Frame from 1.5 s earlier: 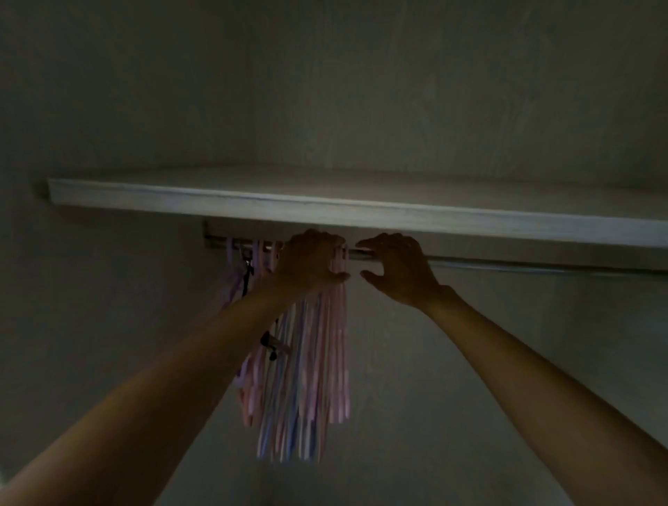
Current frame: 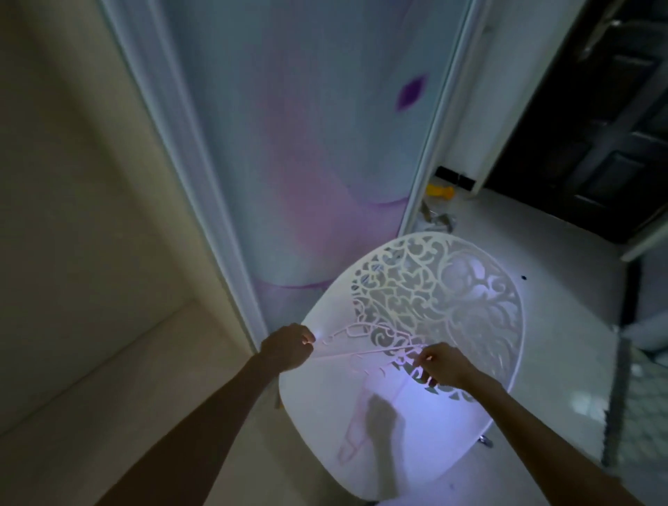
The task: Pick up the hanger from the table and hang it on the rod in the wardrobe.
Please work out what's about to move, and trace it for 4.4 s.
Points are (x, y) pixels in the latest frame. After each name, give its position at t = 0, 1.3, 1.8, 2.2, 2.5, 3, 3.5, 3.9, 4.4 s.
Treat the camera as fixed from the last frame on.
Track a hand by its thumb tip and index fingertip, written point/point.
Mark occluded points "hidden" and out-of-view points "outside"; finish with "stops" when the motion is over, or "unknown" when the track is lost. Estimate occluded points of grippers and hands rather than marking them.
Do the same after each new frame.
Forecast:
pink plastic hanger: (373, 407) (405, 421) (437, 418) (449, 423) (441, 407) (310, 454) hidden hidden hidden
pale pink plastic hanger: (362, 342) (370, 350) (377, 383) (380, 385) (351, 378) (190, 460) hidden hidden hidden
left hand: (308, 346)/(314, 341) (361, 334)/(355, 347) (370, 378)/(373, 390) (360, 390)/(358, 397) (321, 383)/(328, 396) (151, 469)/(173, 483) unknown
right hand: (427, 366)/(422, 375) (390, 392)/(396, 395) (416, 384)/(420, 390) (432, 394)/(430, 394) (416, 378)/(418, 382) (269, 436)/(272, 406) unknown

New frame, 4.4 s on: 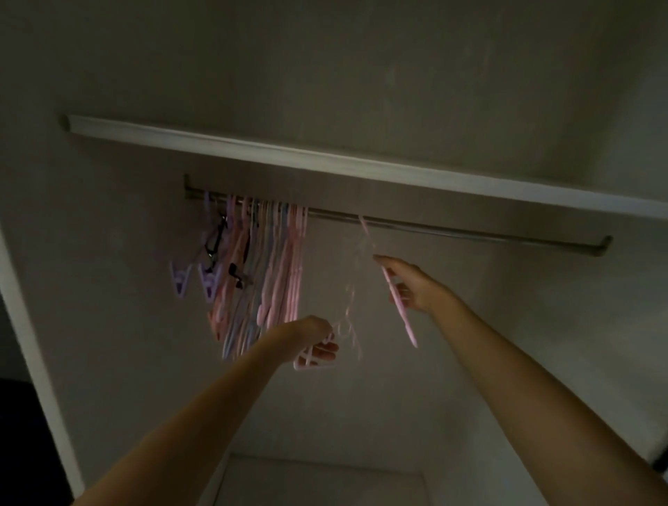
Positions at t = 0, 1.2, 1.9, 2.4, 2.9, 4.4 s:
pink plastic hanger: (392, 290) (297, 271) (300, 273) (300, 273) hidden hidden
pale pink plastic hanger: (336, 342) (302, 369) (365, 412) (479, 390) (387, 293) (303, 272)
left hand: (325, 334)/(332, 340) (294, 354)/(300, 363) (315, 402)/(328, 410) (364, 358)/(370, 342) (352, 228)/(349, 208) (317, 223)/(311, 189)
right hand: (373, 258)/(377, 274) (301, 236)/(315, 198) (399, 427)/(389, 394) (476, 370)/(472, 380) (383, 284)/(383, 265) (319, 226)/(317, 207)

